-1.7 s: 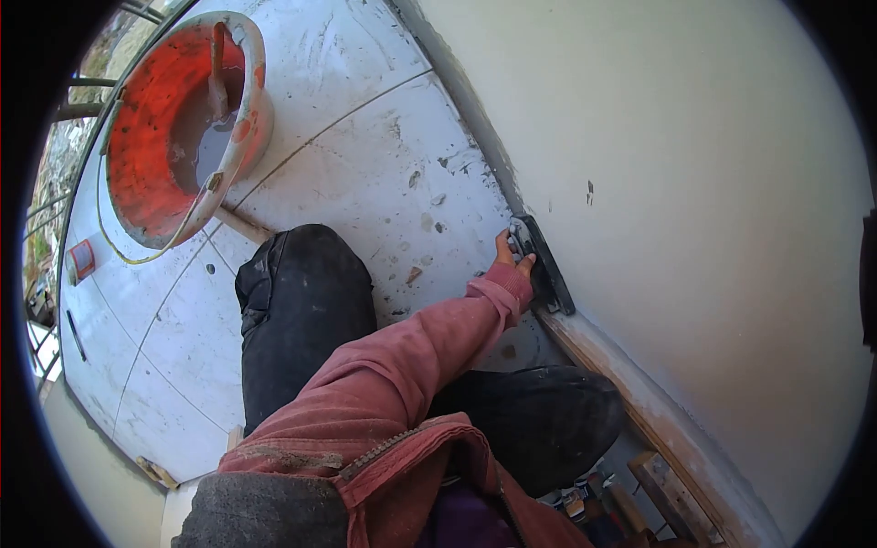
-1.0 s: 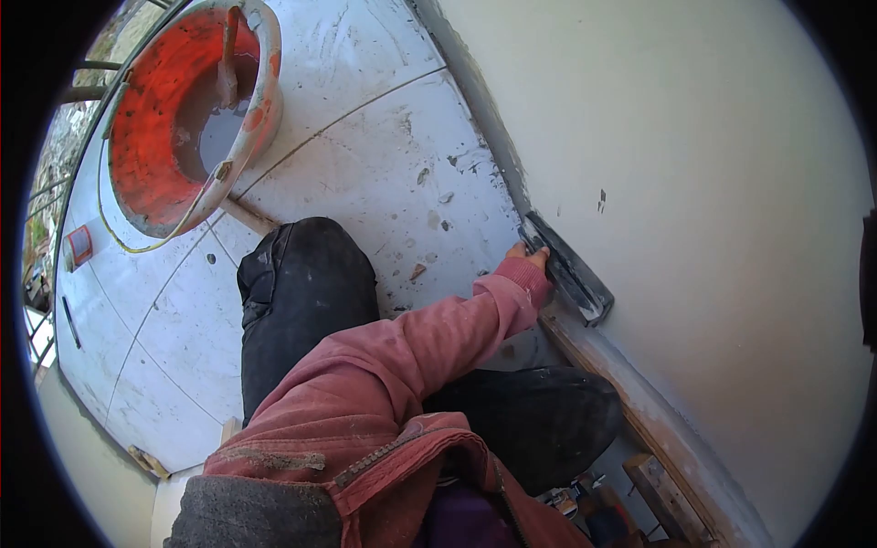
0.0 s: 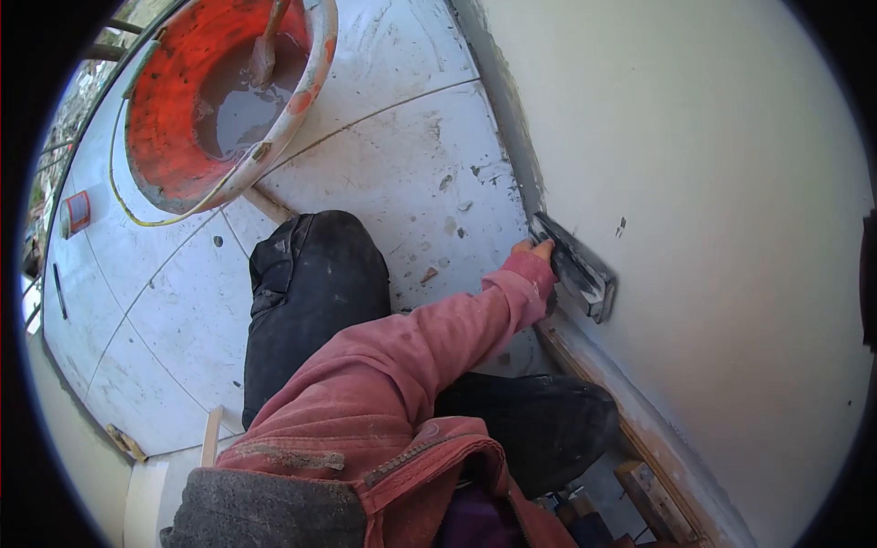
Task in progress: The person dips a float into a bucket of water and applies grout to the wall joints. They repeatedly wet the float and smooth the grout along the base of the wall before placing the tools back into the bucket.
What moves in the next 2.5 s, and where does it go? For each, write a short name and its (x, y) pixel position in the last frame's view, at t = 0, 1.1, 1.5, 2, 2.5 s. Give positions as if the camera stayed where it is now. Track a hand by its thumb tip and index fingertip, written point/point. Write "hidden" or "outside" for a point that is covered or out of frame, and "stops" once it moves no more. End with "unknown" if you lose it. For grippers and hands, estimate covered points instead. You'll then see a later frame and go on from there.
dark rectangular grout float: (575, 269) (579, 282) (575, 252) (548, 188) (523, 212)
left hand: (547, 233)/(544, 243) (553, 244)/(541, 244) (541, 212)/(535, 221) (524, 167)/(518, 178) (505, 182)/(507, 176)

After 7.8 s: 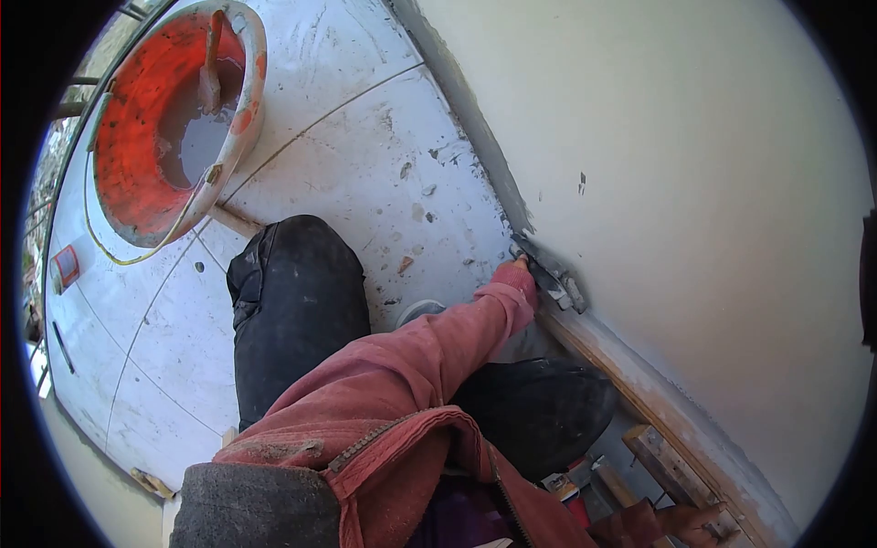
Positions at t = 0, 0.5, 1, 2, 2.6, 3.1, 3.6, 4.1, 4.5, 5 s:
dark rectangular grout float: (551, 273) (445, 37) (538, 216) (188, 384) (185, 177) (122, 168) (163, 98) (170, 201) (190, 127) (544, 414)
orange bucket with yellow handle: (180, 126) (180, 126) (180, 126) (180, 126) (180, 126) (180, 126) (180, 126) (180, 126) (170, 119) (200, 91)
left hand: (521, 257)/(522, 266) (450, 71)/(442, 60) (513, 217)/(503, 207) (162, 356)/(151, 320) (157, 159)/(164, 147) (107, 149)/(109, 92) (133, 85)/(140, 35) (151, 85)/(193, 43) (136, 58)/(155, 33) (172, 16)/(169, 22)
right hand: (725, 498)/(735, 536) (724, 501)/(732, 537) (729, 498)/(733, 545) (723, 521)/(729, 540) (726, 517)/(732, 538) outside (509, 229)/(518, 165) (253, 132)/(202, 159) (220, 130)/(214, 115) (550, 430)/(550, 416)

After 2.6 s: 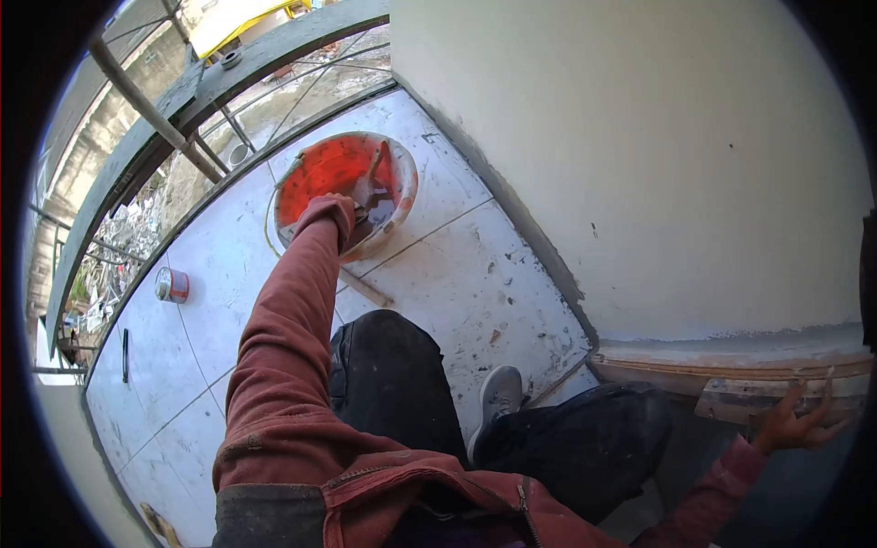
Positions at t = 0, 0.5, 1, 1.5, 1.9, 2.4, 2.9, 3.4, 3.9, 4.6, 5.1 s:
dark rectangular grout float: (356, 232) (326, 200) (382, 166) (417, 189) (448, 159) (605, 341) (501, 419) (536, 302) (567, 288) (573, 294) (530, 257)
orange bucket with yellow handle: (345, 197) (345, 197) (345, 197) (345, 197) (342, 199) (348, 198) (349, 183) (338, 180) stops
left hand: (343, 211)/(343, 209) (321, 183)/(327, 152) (374, 149)/(367, 129) (399, 150)/(406, 145) (334, 146)/(339, 139) (334, 136)/(329, 139) (333, 122)/(332, 126) (327, 121)/(326, 125) stops
right hand: (813, 376)/(833, 380) (726, 381)/(765, 362) (546, 209)/(544, 193) (465, 168)/(443, 173) (464, 159)/(448, 162) (611, 345)/(611, 348) (498, 425)/(509, 436) (534, 304)/(553, 319) (559, 279)/(574, 307) (568, 287)/(581, 300) (539, 265)/(553, 275)

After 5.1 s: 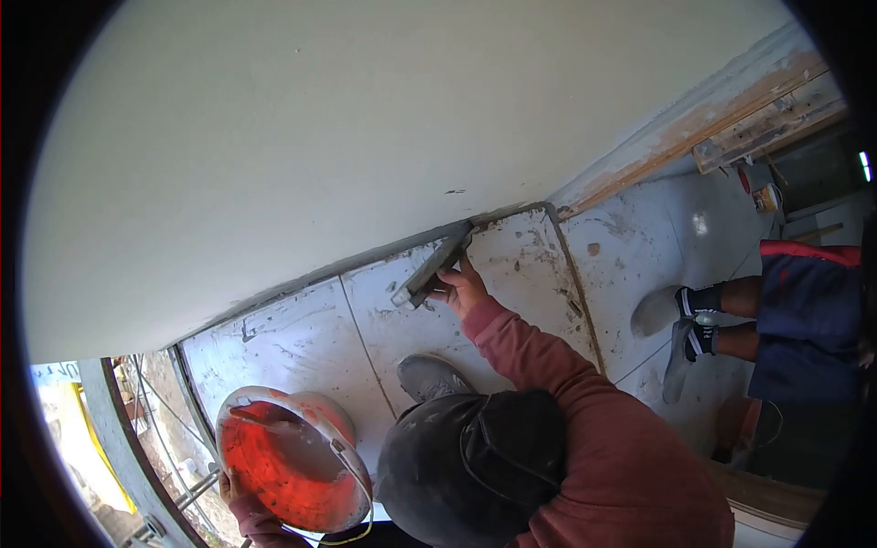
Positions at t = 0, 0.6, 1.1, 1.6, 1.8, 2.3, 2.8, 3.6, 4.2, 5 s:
dark rectangular grout float: (433, 266) (507, 226) (472, 239) (499, 221) (479, 248) (518, 221) (466, 240) (507, 242) (522, 239) (517, 229)
right hand: (451, 263)/(462, 240) (506, 234)/(517, 219) (486, 236)/(498, 223) (498, 228)/(509, 215) (486, 250)/(496, 230) (524, 229)/(529, 218) (469, 248)/(486, 233) (502, 251)/(522, 233) (525, 245)/(538, 227) (519, 234)/(526, 223)

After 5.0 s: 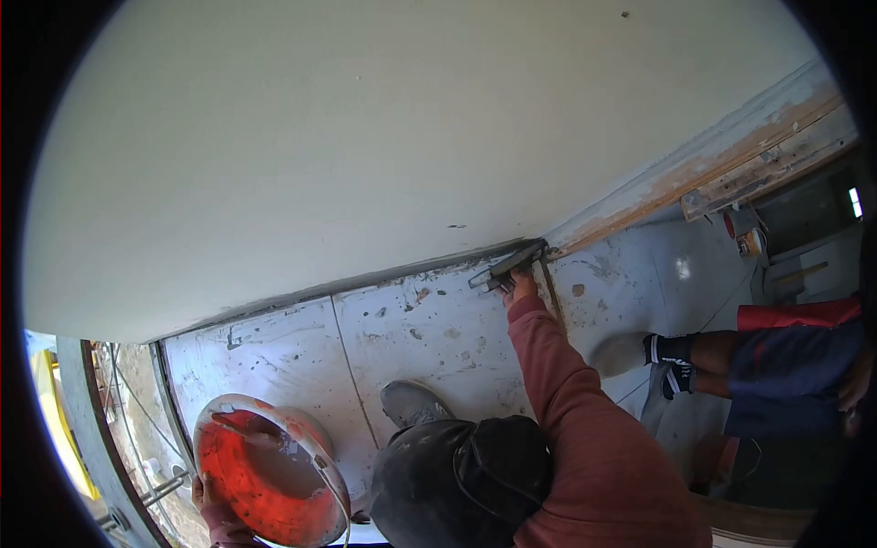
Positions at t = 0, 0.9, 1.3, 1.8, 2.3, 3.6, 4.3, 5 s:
dark rectangular grout float: (507, 266) (464, 280) (425, 305) (426, 311) (438, 317) (334, 323) (340, 309) (284, 464)
left hand: (203, 473)/(205, 469) (203, 473)/(207, 470) (203, 473)/(206, 470) (203, 473)/(206, 470) (201, 471)/(203, 467) (203, 472)/(206, 469) (207, 467)/(207, 463) outside
right hand: (509, 272)/(516, 261) (458, 290)/(474, 272) (412, 318)/(433, 293) (416, 321)/(430, 297) (439, 323)/(453, 301) (339, 334)/(352, 308) (284, 362)/(254, 349) (451, 539)/(414, 463)

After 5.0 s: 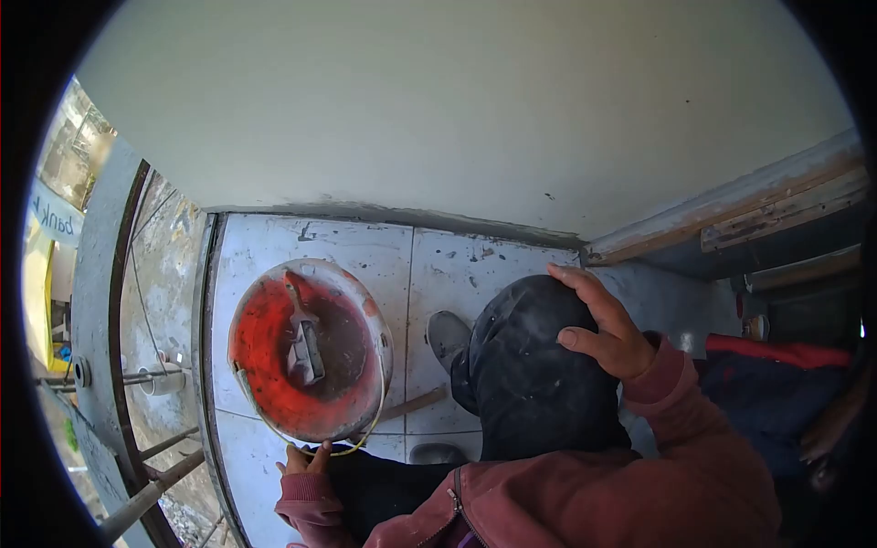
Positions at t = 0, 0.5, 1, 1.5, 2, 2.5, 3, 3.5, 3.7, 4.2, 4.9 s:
orange bucket with yellow handle: (310, 351) (327, 350) (326, 351) (326, 347) (329, 344) (324, 348) (321, 349) (311, 351) stops
left hand: (324, 447)/(299, 445) (231, 361)/(233, 336) (237, 409)/(238, 385) (249, 412)/(248, 403) (257, 401)/(261, 402) (252, 394)/(257, 399) (248, 395)/(263, 408) (261, 409)/(247, 400) (270, 406)/(255, 398) (276, 407)/(254, 401) (250, 478)/(244, 497)
right hand: (564, 343)/(554, 274) (627, 375)/(619, 313) (604, 279)/(602, 266) (563, 268)/(564, 257) (562, 266)/(567, 254) (568, 253)/(574, 249) (547, 253)/(552, 249) (474, 271)/(481, 244) (490, 290)/(484, 275) (489, 288)/(482, 277) (524, 255)/(514, 240)

